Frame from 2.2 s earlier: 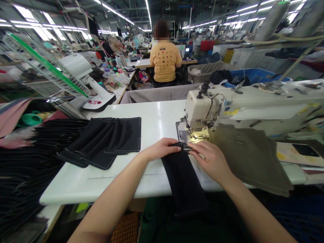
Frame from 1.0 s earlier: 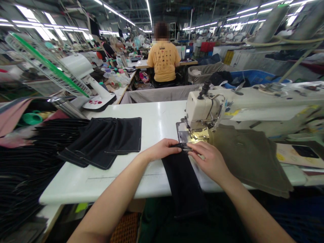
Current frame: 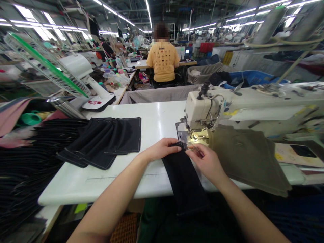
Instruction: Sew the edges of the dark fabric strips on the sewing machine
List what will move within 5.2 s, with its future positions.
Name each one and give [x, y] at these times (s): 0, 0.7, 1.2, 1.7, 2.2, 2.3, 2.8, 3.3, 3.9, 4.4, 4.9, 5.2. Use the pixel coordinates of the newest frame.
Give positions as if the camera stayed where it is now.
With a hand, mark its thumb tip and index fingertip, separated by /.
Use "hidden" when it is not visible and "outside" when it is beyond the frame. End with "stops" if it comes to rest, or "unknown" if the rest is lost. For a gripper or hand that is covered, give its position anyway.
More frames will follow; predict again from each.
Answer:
dark stitched fabric strip: [185, 181] [185, 180] [183, 184] [184, 176] [187, 178] [189, 172] [189, 168] [190, 168] [190, 167] stops
pink thread snips: [195, 150] [199, 153] [194, 157] [226, 144] [237, 150] stops
left hand: [184, 150]/[182, 152] [184, 148]/[183, 148] [182, 146]/[177, 151] [189, 143]/[184, 147] [188, 151]/[192, 145] [189, 148]/[192, 143] [189, 145]/[192, 142] [189, 145]/[191, 143] [189, 146]/[193, 141] stops
right hand: [189, 149]/[189, 150] [189, 154]/[190, 154] [184, 158]/[186, 162] [219, 144]/[220, 141] [192, 165]/[189, 156] [193, 161]/[190, 153] [194, 157]/[192, 150] [194, 157]/[192, 150] [194, 156]/[191, 149] [199, 149]/[194, 146] [212, 130]/[207, 130] [210, 131]/[206, 131]

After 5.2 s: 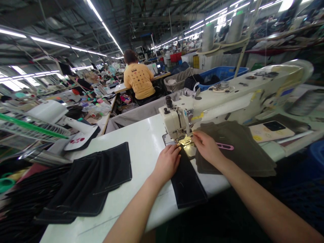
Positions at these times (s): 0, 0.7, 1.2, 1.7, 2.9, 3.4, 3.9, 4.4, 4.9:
dark stitched fabric strip: [186, 176] [187, 177] [186, 178] [187, 174] [180, 160] [180, 164] [181, 177] [178, 178] [140, 184]
left hand: [179, 155]/[183, 149] [180, 156]/[183, 150] [180, 157]/[183, 151] [181, 161]/[185, 155] [180, 158]/[182, 152] [181, 166]/[184, 156] [174, 168]/[168, 165] [166, 167]/[163, 173] [138, 164]/[130, 169]
right hand: [192, 137]/[189, 138] [192, 127]/[192, 133] [192, 129]/[190, 133] [193, 167]/[188, 166] [186, 159]/[181, 156] [191, 161]/[187, 160] [191, 164]/[187, 164] stops

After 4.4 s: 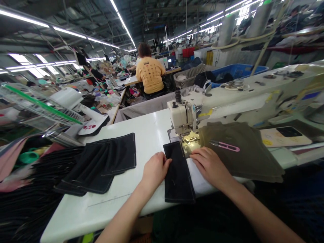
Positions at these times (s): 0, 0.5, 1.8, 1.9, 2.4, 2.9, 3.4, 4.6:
dark stitched fabric strip: [178, 171] [143, 170] [122, 160] stops
left hand: [168, 159]/[164, 164] [143, 153]/[135, 156] [180, 138]/[181, 142] [180, 138]/[181, 143] [181, 142]/[182, 145] [179, 141]/[180, 143] [178, 141]/[180, 143] [179, 140]/[179, 146]
right hand: [193, 159]/[189, 159] [194, 160]/[190, 159] [186, 137]/[187, 138] [187, 138]/[187, 139] [187, 142]/[187, 143] [183, 136]/[186, 139] [183, 135]/[186, 138] [186, 139]/[186, 143]

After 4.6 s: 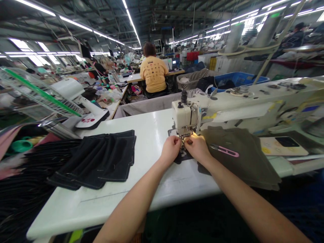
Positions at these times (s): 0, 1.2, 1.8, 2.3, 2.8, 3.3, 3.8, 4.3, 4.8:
pink thread snips: [226, 151] [226, 151] [226, 151] [226, 151] [226, 151] [222, 148] [255, 141] [274, 148] [274, 148]
olive and black fabric piece: [238, 157] [238, 157] [238, 157] [238, 157] [238, 157] [238, 157] [237, 152] [242, 149] [182, 181]
left hand: [179, 141]/[179, 147] [180, 143]/[183, 145] [180, 143]/[181, 144] [180, 142]/[180, 145] [177, 142]/[178, 144] [186, 146]/[188, 148] [214, 166]/[214, 165] [225, 150]/[225, 154] [150, 202]/[167, 198]
right hand: [186, 141]/[185, 145] [186, 140]/[184, 141] [190, 138]/[189, 139] [190, 137]/[189, 138] [197, 136]/[194, 136] [226, 154]/[226, 154] [262, 146]/[256, 146] [253, 156]/[255, 143] [213, 197]/[206, 199]

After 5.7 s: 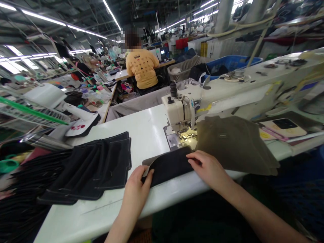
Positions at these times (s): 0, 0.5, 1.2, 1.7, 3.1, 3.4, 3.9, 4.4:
olive and black fabric piece: [169, 166] [171, 162] [172, 163] [165, 169] [168, 143] [171, 141] [169, 143] [168, 144]
left hand: [151, 170]/[151, 173] [153, 168]/[151, 173] [153, 168]/[152, 172] [147, 167]/[147, 171] [174, 138]/[172, 129] [179, 140]/[174, 127] [174, 142]/[170, 130] [181, 148]/[170, 130]

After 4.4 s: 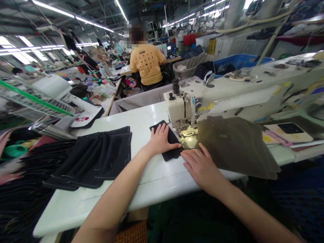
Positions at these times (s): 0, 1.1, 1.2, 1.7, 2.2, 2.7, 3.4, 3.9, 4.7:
olive and black fabric piece: [167, 141] [175, 138] [175, 139] [174, 138] [173, 138] [172, 134] [170, 129] [164, 123] [156, 153]
left hand: [181, 146]/[170, 127] [178, 138]/[178, 126] [178, 138]/[178, 126] [178, 138]/[177, 125] [178, 138]/[175, 127] [178, 154]/[183, 148] [176, 149]/[182, 144] [174, 141]/[179, 136] [179, 152]/[184, 149]
right hand: [186, 161]/[181, 156] [187, 153]/[182, 150] [187, 153]/[182, 150] [187, 153]/[183, 149] [186, 151]/[182, 149] [194, 151]/[184, 147] [190, 146]/[183, 143] [188, 144]/[182, 140] [185, 156]/[184, 154]

